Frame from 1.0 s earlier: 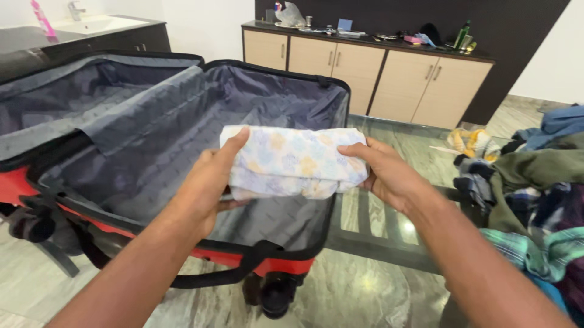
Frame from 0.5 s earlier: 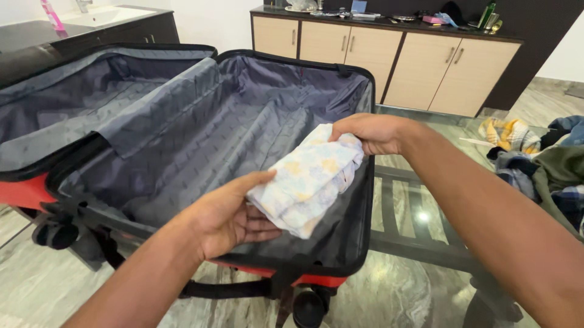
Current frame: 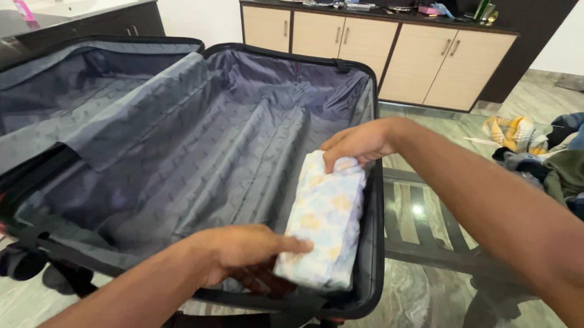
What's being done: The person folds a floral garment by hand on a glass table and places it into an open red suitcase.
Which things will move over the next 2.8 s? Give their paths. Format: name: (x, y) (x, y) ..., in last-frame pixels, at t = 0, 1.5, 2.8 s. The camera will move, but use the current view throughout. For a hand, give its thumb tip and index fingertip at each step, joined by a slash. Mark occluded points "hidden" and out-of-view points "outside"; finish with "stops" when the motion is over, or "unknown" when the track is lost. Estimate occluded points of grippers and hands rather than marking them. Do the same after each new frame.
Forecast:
folded white floral garment: (324, 220) (318, 236) hidden
left hand: (307, 246)/(299, 271) (308, 242)/(275, 206) outside/(527, 126)
right hand: (326, 170)/(313, 171) (305, 173)/(316, 156) outside

